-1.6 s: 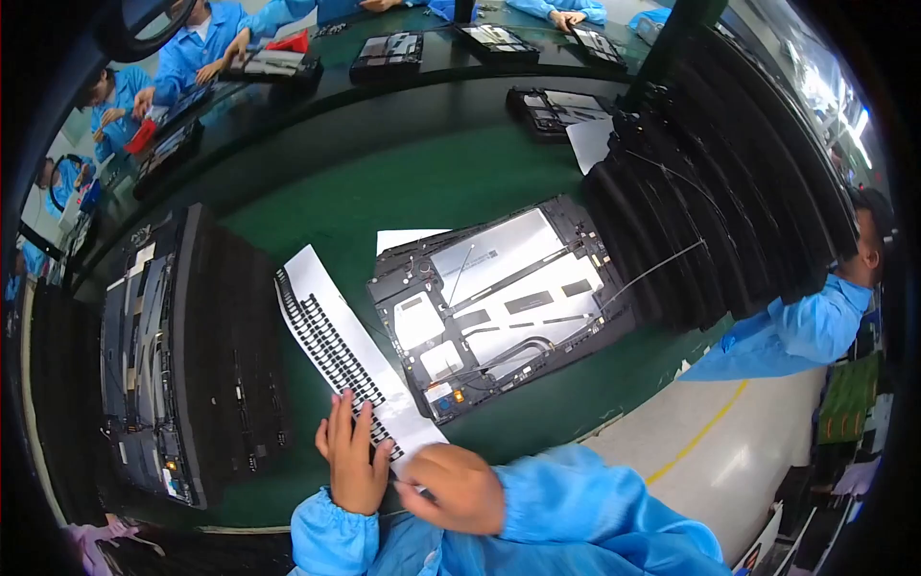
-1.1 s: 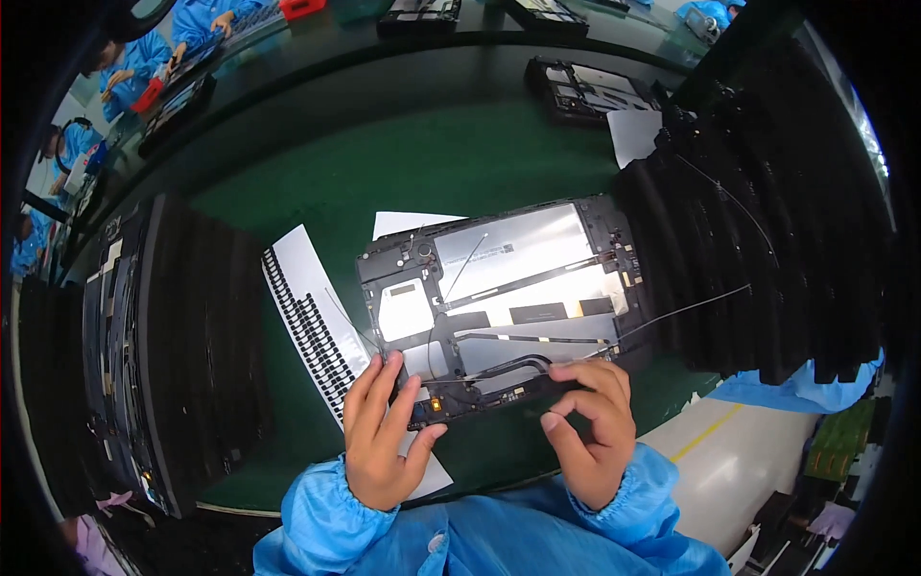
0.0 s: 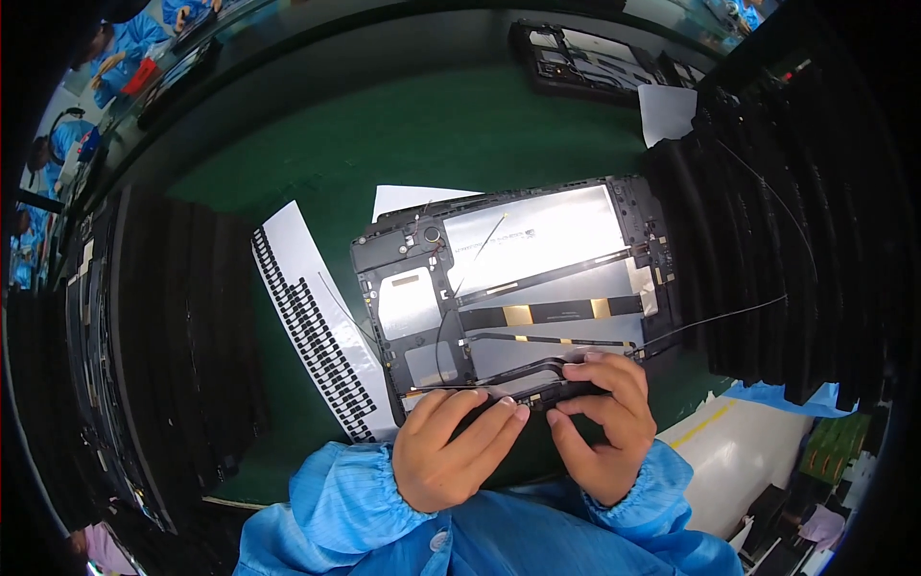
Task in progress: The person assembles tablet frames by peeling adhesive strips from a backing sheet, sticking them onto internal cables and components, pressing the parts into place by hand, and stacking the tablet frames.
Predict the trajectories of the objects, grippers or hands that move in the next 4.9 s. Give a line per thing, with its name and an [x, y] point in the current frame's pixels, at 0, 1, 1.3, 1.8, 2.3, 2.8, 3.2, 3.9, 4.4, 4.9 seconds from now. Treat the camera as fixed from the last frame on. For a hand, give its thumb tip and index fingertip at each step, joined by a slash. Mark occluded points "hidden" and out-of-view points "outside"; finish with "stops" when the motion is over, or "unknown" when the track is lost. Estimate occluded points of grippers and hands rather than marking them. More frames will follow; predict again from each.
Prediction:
white backing sheet with black adhesive strips: [322, 323] [322, 323] [342, 339] [342, 337] [324, 333] stops
left hand: [494, 440]/[517, 408] [376, 452]/[386, 435] [383, 440]/[379, 414] [375, 437]/[374, 414] [555, 438]/[576, 404] [558, 426]/[579, 397] [579, 430]/[595, 396] [583, 428]/[599, 395] [544, 483]/[573, 461] [480, 414]/[377, 347]
right hand: [556, 418]/[564, 409] [502, 476]/[496, 466] [406, 466]/[410, 461] [380, 494]/[387, 491] [649, 369]/[657, 365] [628, 383]/[638, 374] [627, 383]/[636, 373] [630, 380]/[632, 373] [647, 372]/[660, 348] [617, 362]/[671, 307]

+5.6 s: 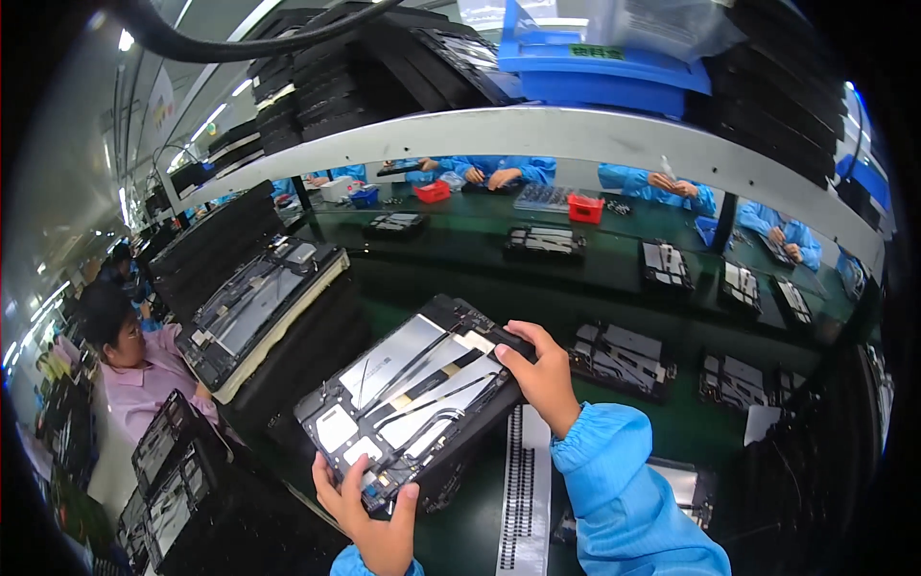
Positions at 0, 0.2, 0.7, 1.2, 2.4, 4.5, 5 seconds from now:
black and silver tablet frame: [410, 400] [413, 396] [409, 392] [426, 374] [403, 378] hidden hidden
black and silver tablet frame: [622, 359] [622, 359] [622, 359] [622, 359] [665, 412] [391, 371] hidden
black and silver tablet frame: [737, 382] [737, 382] [737, 382] [737, 382] [737, 382] [634, 511] [415, 367]
left hand: [405, 490]/[358, 461] [425, 481]/[367, 453] [410, 488]/[381, 464] [431, 463]/[441, 428] [618, 460]/[570, 407] [563, 532]/[541, 481] [344, 484]/[273, 423]
right hand: [496, 350]/[509, 327] [485, 335]/[493, 315] [457, 432]/[457, 420] [457, 417]/[462, 412] [757, 413]/[754, 403] [699, 560]/[694, 562] [569, 344]/[564, 342]

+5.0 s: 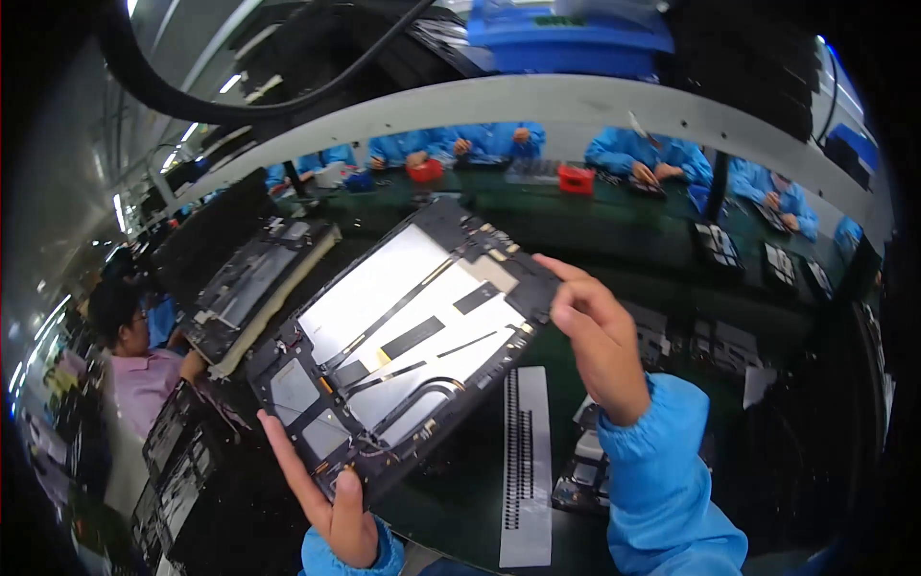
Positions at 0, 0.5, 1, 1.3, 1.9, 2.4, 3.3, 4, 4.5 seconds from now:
black and silver tablet frame: [403, 346] [373, 341] [380, 340] [380, 340] [380, 340] hidden hidden hidden hidden
black and silver tablet frame: [645, 334] [645, 334] [645, 334] [645, 334] [598, 283] [493, 301] [369, 345] stops
black and silver tablet frame: [727, 348] [727, 348] [727, 348] [727, 348] [727, 348] [727, 348] [727, 348] [655, 325] [664, 322]
left hand: [343, 470]/[268, 416] [331, 428]/[286, 396] [380, 460]/[298, 426] [552, 385]/[553, 358] [553, 290]/[531, 251] [414, 411]/[330, 379] [487, 465]/[443, 438] [605, 332]/[594, 300] [537, 418]/[513, 361]
right hand: [557, 312]/[552, 310] [461, 291]/[464, 295] [527, 279]/[519, 278] [656, 321]/[654, 322] [613, 343]/[609, 346] [584, 274]/[580, 275] [689, 297]/[684, 298] [701, 347]/[697, 349] [754, 341]/[753, 343]

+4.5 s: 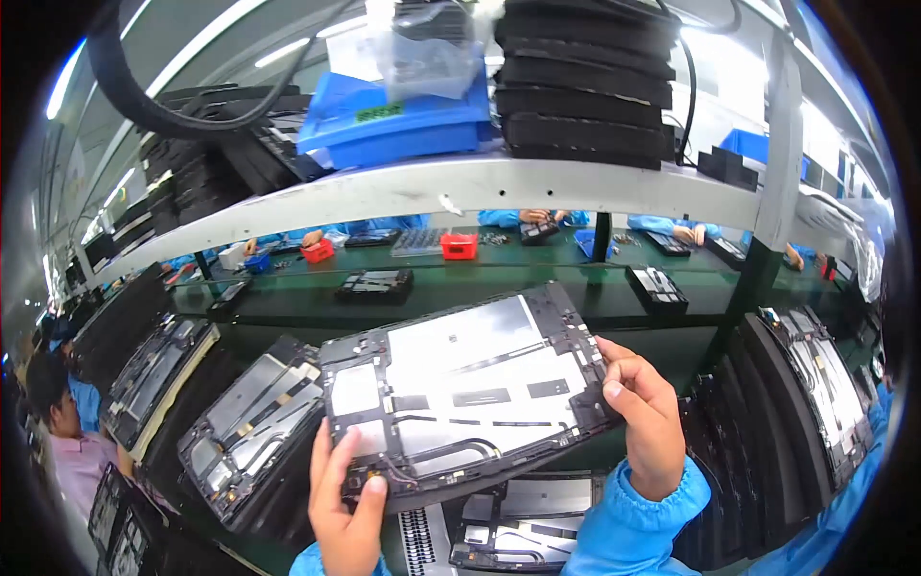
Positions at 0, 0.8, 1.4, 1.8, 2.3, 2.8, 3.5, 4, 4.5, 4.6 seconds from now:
black and silver tablet frame: [463, 392] [245, 412] [290, 425] [309, 423] [360, 311] [347, 299] hidden hidden hidden hidden
stack of tablet frames on black foam pads: [281, 468] [281, 468] [322, 463] [336, 457] [374, 363] [358, 341] [305, 331] stops
black and silver tablet frame: [817, 382] [817, 382] [817, 382] [817, 382] [817, 382] [817, 382] [817, 382] [817, 382] [827, 399] [834, 378]
left hand: [375, 483]/[350, 433] [247, 516]/[210, 483] [283, 538]/[287, 518] [315, 504]/[319, 495] [330, 420]/[319, 401] [268, 346]/[272, 338] [369, 347]/[340, 320] [720, 299]/[711, 280] [776, 316]/[766, 291] [781, 293]/[768, 267]
right hand: [607, 388]/[607, 390] [327, 338]/[325, 344] [397, 373]/[394, 379] [383, 393]/[381, 397] [450, 364]/[437, 364] [460, 354]/[458, 350] [478, 550]/[471, 535] unknown

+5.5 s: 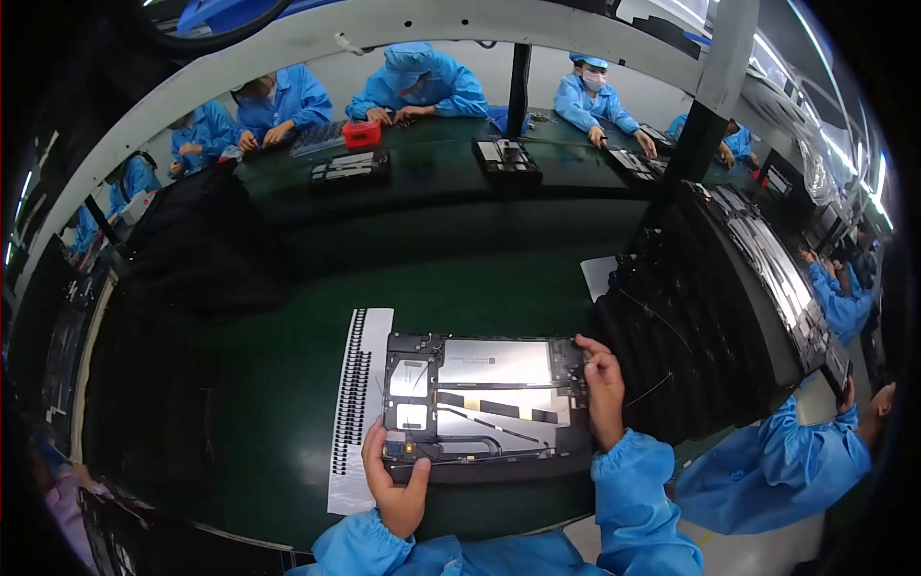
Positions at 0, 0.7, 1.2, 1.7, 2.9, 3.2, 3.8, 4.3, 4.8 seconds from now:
left hand: [419, 461]/[378, 429] [483, 378]/[479, 342] [443, 454]/[424, 377] [439, 491]/[441, 480] [442, 478]/[455, 466] [448, 486]/[457, 467] [475, 488]/[486, 472] [472, 487]/[487, 469] [473, 485]/[489, 464]
right hand: [587, 365]/[584, 362] [530, 498]/[529, 493] [560, 488]/[561, 484] [554, 447]/[559, 443] [507, 471]/[512, 465] [507, 471]/[511, 465] [520, 475]/[523, 467] [512, 476]/[510, 466] [513, 467]/[512, 458]

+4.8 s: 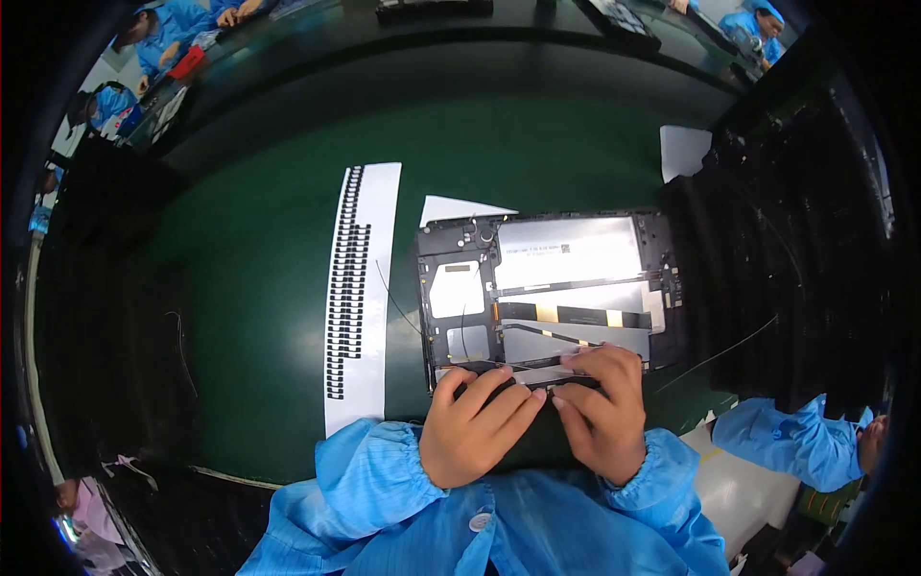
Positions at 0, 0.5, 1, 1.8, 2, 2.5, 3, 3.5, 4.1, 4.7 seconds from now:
white backing sheet with black adhesive strips: [358, 298] [358, 298] [380, 341] [386, 318] [386, 341] [407, 288] stops
left hand: [512, 421]/[536, 396] [475, 378]/[415, 322] [410, 454]/[405, 430] [391, 410]/[392, 376] [378, 404]/[377, 370] [551, 427]/[576, 401] [556, 428]/[578, 400] [587, 422]/[607, 402] [588, 421]/[603, 406] [597, 422]/[601, 404]
right hand: [565, 402]/[568, 392] [665, 335]/[676, 315] [461, 465]/[462, 453] [399, 421]/[407, 425] [501, 467]/[507, 464] [637, 390]/[645, 386] [631, 389]/[640, 386] [642, 395]/[652, 384] stops

